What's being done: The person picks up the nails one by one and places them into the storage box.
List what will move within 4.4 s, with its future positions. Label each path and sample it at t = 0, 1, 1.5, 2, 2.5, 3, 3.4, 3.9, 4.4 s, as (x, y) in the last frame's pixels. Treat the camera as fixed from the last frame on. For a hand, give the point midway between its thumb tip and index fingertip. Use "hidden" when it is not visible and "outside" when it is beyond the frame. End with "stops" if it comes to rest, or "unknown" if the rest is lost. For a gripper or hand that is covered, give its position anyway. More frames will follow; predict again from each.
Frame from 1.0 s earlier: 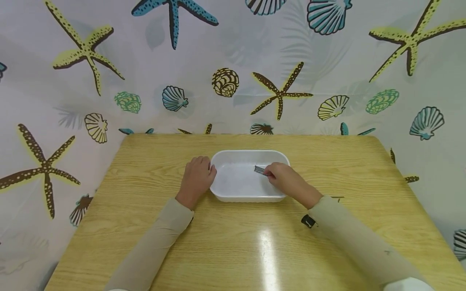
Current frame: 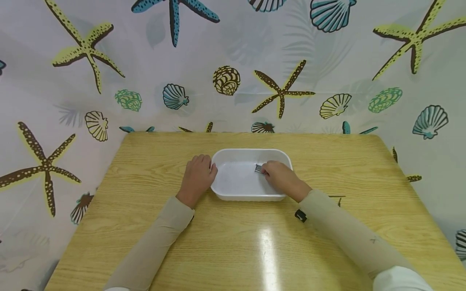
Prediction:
right hand: (263, 173) (263, 173) (264, 172) (264, 172) (263, 171) (268, 166) (282, 164) (302, 167) (323, 173)

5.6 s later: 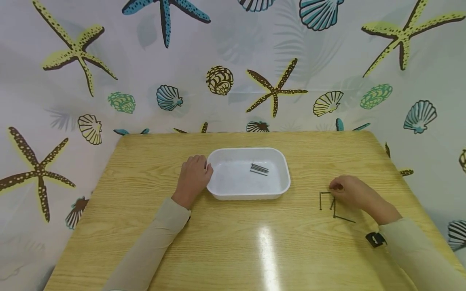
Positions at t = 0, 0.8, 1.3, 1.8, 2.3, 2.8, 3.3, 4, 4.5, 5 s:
dark metal nail: (328, 192) (328, 191) (328, 191) (329, 189) (330, 188) (328, 186) (325, 184) (321, 178) (314, 172) (299, 169)
right hand: (326, 189) (327, 190) (327, 190) (328, 189) (328, 189) (328, 187) (326, 184) (322, 180) (315, 175) (302, 172)

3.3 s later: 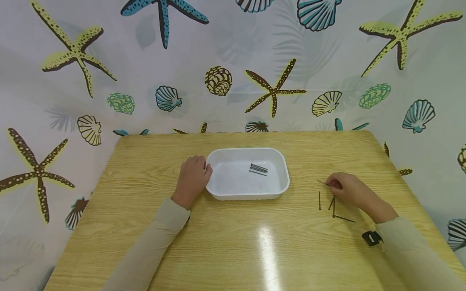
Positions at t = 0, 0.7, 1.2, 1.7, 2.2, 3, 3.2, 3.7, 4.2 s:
dark metal nail: (324, 184) (320, 178) (312, 172) (298, 168) (285, 169) (265, 174) (261, 174) (256, 174) (256, 174)
right hand: (325, 184) (321, 179) (314, 175) (300, 171) (289, 171) (268, 174) (264, 175) (260, 175) (259, 174)

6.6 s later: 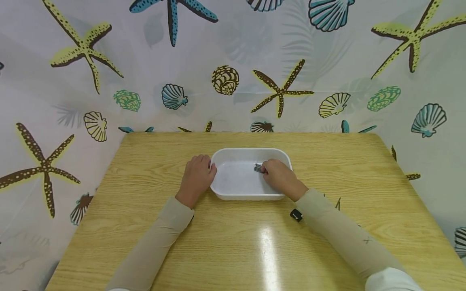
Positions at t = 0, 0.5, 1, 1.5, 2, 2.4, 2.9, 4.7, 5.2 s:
right hand: (263, 172) (263, 172) (265, 166) (295, 162) (317, 171) (331, 179) (325, 192) (319, 198) (318, 198)

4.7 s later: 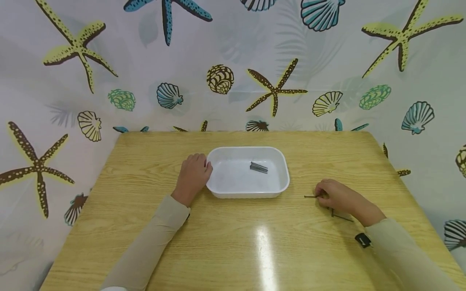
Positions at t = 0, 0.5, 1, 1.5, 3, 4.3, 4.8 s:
dark metal nail: (312, 196) (311, 194) (310, 193) (311, 192) (308, 186) (306, 171) (293, 168)
right hand: (314, 195) (312, 195) (311, 194) (312, 193) (310, 187) (307, 174) (297, 172)

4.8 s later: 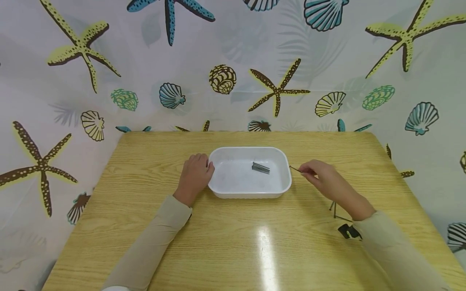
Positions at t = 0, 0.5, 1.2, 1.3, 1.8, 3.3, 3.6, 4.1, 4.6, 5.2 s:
dark metal nail: (296, 169) (283, 168) (270, 172) (268, 172) (261, 174) (257, 171) stops
right hand: (299, 172) (288, 171) (272, 173) (270, 173) (265, 176) (261, 171) stops

